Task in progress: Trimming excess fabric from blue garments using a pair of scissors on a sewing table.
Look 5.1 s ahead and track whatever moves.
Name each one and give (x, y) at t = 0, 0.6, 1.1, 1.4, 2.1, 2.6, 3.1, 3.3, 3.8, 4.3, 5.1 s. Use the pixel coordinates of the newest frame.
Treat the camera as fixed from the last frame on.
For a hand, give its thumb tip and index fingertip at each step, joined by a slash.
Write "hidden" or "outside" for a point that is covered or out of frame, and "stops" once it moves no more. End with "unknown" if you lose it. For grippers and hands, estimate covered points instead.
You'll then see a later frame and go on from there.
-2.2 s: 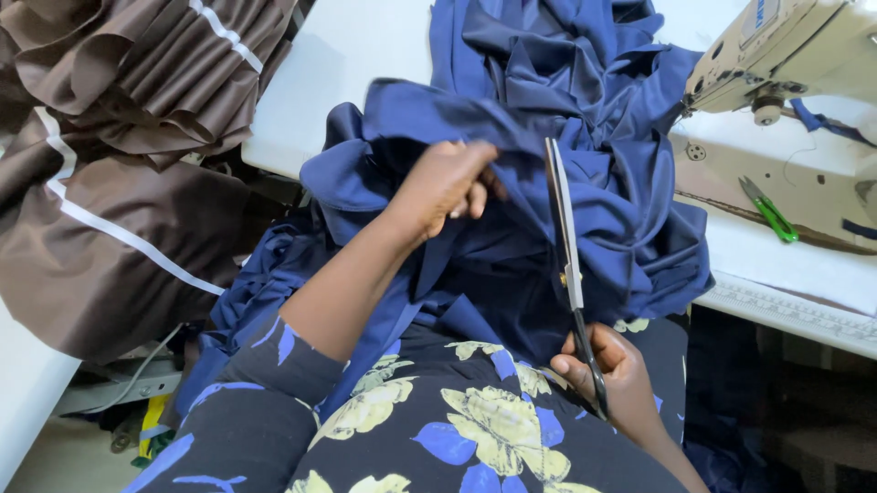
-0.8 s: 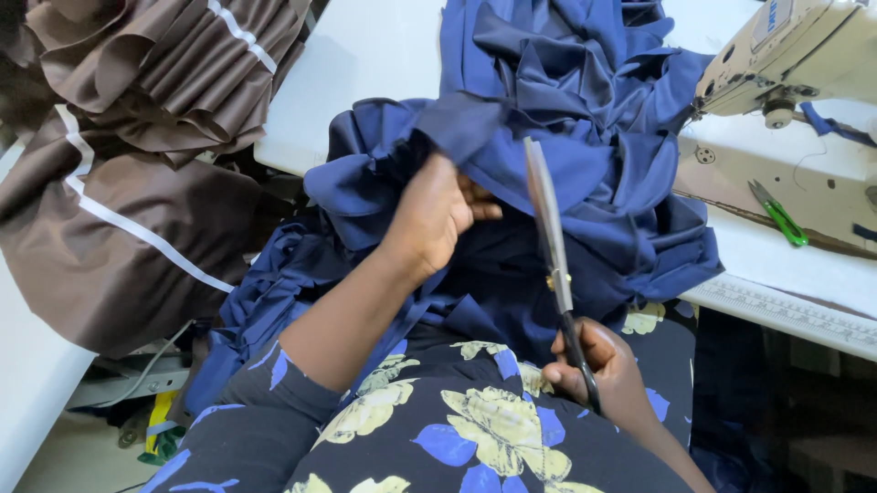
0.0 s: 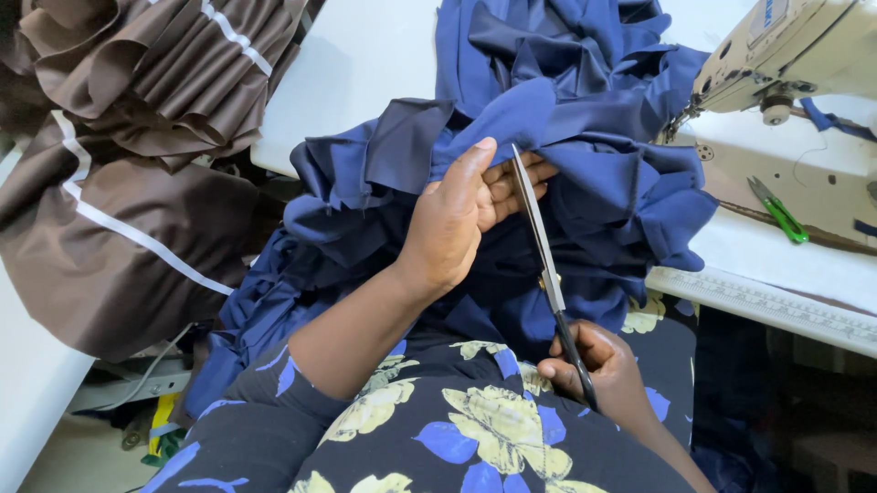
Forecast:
large black-handled scissors: (550, 282) (594, 274) (581, 278) (576, 276) (526, 289) (529, 281) (548, 274) (564, 269) (547, 276) (547, 277) (558, 278)
navy blue garment: (507, 199) (508, 203) (489, 185) (484, 192) (484, 192) (483, 199) (488, 195) (483, 200) (493, 199) stops
left hand: (491, 145)/(530, 147) (547, 168)/(532, 207) (424, 110)/(428, 157) (448, 127)/(475, 170) (448, 135)/(494, 147) (445, 146)/(505, 144) (447, 139)/(466, 155) (511, 134)/(516, 168) (483, 132)/(535, 141) (474, 140)/(493, 136) (495, 126)/(490, 149)
right hand: (541, 363)/(561, 359) (565, 362)/(570, 345) (559, 362)/(566, 349) (556, 363)/(563, 346) (525, 373)/(544, 362) (523, 363)/(546, 357) (535, 359)/(554, 354) stops

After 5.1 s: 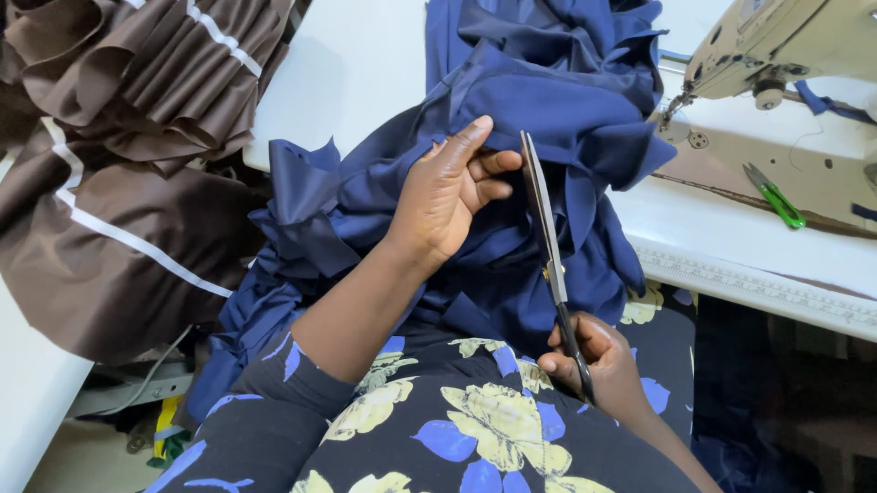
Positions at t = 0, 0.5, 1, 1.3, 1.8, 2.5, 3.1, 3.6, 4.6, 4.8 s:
large black-handled scissors: (554, 273) (540, 275) (539, 276) (572, 266) (554, 274) (537, 277) (585, 265) (587, 270) (589, 269) (590, 264)
navy blue garment: (486, 192) (487, 193) (490, 196) (484, 190) (495, 191) (484, 194) (491, 186) (510, 179) (474, 184) (466, 185)
left hand: (484, 122)/(480, 146) (469, 118)/(523, 123) (468, 134)/(521, 140) (514, 141)/(530, 150) (486, 126)/(534, 129) (465, 154)/(497, 153) (496, 119)/(491, 164) (486, 13)/(506, 60) unknown
right hand: (540, 354)/(558, 348) (535, 356)/(551, 350) (528, 352)/(558, 358) (548, 351)/(559, 339) (543, 351)/(560, 352) (528, 352)/(556, 359) (561, 349)/(567, 344) stops

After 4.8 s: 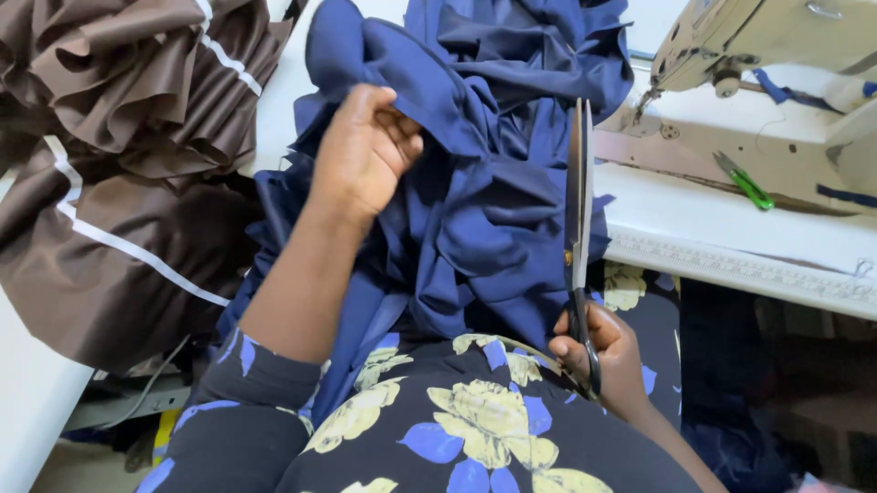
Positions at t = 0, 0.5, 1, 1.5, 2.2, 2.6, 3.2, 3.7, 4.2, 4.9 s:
large black-handled scissors: (575, 256) (556, 268) (519, 269) (515, 262) (541, 256) (519, 263) (521, 261) (542, 249) (560, 257) (522, 270)
left hand: (394, 94)/(388, 102) (402, 77)/(398, 116) (422, 108)/(486, 109) (424, 113)/(479, 156) (472, 121)/(460, 154) (442, 95)/(478, 114) (458, 137)/(506, 133) (490, 135)/(484, 159) unknown
right hand: (552, 341)/(561, 335) (540, 352)/(552, 340) (521, 352)/(534, 341) (515, 345)/(535, 337) (530, 345)/(536, 326) (515, 341)/(535, 337) (514, 340)/(536, 340) (529, 328)/(544, 333) (541, 333)/(553, 337) (521, 351)/(536, 342)

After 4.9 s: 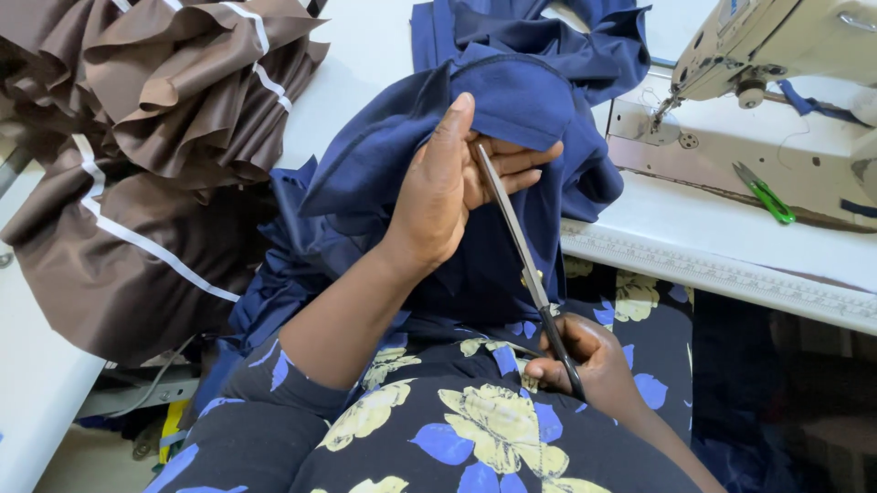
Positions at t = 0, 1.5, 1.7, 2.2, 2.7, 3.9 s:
large black-handled scissors: (533, 279) (561, 264) (559, 269) (546, 273) (536, 273) (677, 167)
navy blue garment: (473, 185) (457, 189) (440, 169) (446, 185) (461, 201) (402, 177)
left hand: (467, 103)/(537, 126) (434, 128)/(429, 179) (381, 82)/(410, 127) (405, 93)/(399, 146) (448, 109)/(471, 120) (260, 153)/(299, 218)
right hand: (529, 363)/(545, 353) (544, 351)/(555, 343) (542, 352)/(553, 344) (534, 357)/(548, 347) (528, 358)/(544, 348) (587, 254)/(615, 229)

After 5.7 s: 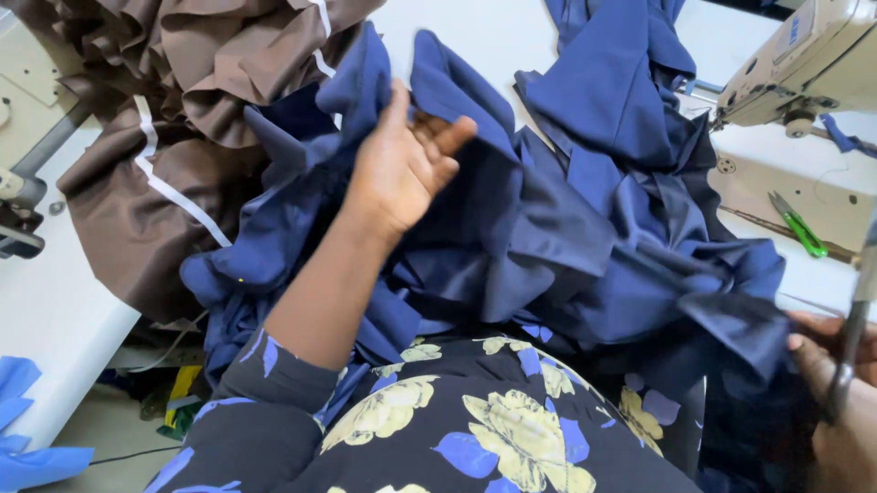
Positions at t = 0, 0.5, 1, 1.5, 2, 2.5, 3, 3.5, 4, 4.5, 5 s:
large black-handled scissors: (863, 281) (623, 261) (548, 279) (545, 279) (578, 268) (552, 278) (553, 278) (603, 266) (637, 251) (636, 250) (639, 258)
navy blue garment: (507, 233) (537, 237) (534, 223) (532, 225) (529, 243) (532, 229) (532, 232) (524, 229) (518, 240) stops
left hand: (404, 82)/(442, 100) (521, 124)/(523, 138) (486, 124)/(524, 154) (486, 132)/(534, 156) (551, 170)/(537, 207) (496, 139)/(538, 146) (499, 155)/(538, 158) (483, 114)/(507, 154) (535, 214)/(523, 207) (483, 236)/(469, 233) outside
right hand: (787, 342)/(803, 323) (604, 360)/(590, 336) (541, 357)/(558, 360) (535, 354)/(561, 361) (559, 348)/(568, 344) (547, 353)/(561, 356) (541, 349)/(565, 361) (571, 337)/(590, 347) (590, 316)/(604, 330) (592, 314)/(605, 329) (597, 323)/(608, 339)

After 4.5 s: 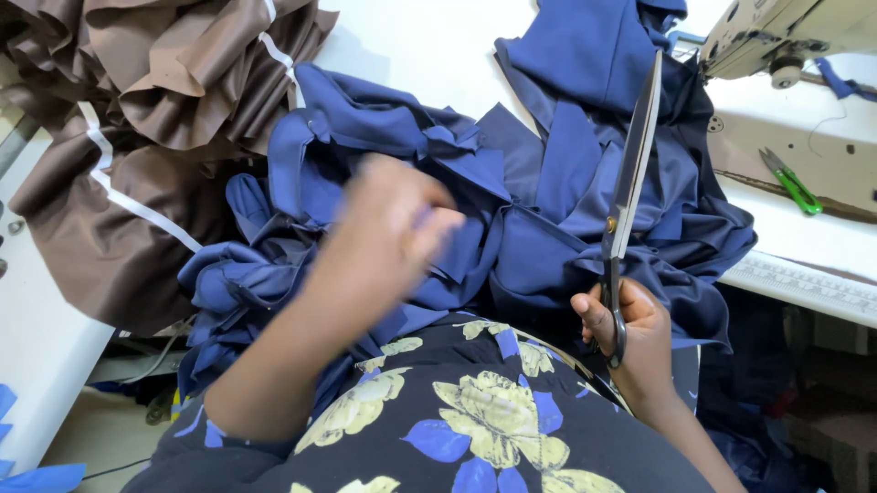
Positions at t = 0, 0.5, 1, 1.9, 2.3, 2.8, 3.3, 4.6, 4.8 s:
large black-handled scissors: (618, 226) (623, 235) (619, 237) (599, 242) (578, 255) (532, 269) (534, 267) (531, 268) (519, 270)
navy blue garment: (493, 226) (493, 226) (493, 226) (480, 227) (492, 221) (487, 219) (489, 221) (467, 211) (465, 207)
left hand: (447, 228)/(433, 225) outside (595, 476)/(651, 461) (453, 155)/(452, 169) (465, 126)/(470, 155) (435, 122)/(480, 139) (442, 130)/(479, 151) (414, 149)/(428, 133) (399, 146)/(423, 159)
right hand: (575, 298)/(590, 312) (582, 306)/(595, 321) (579, 306)/(592, 322) (564, 314)/(578, 329) (550, 339)/(565, 330) (529, 347)/(551, 347) (527, 343)/(556, 348) (528, 346)/(544, 338) (521, 352)/(540, 342)

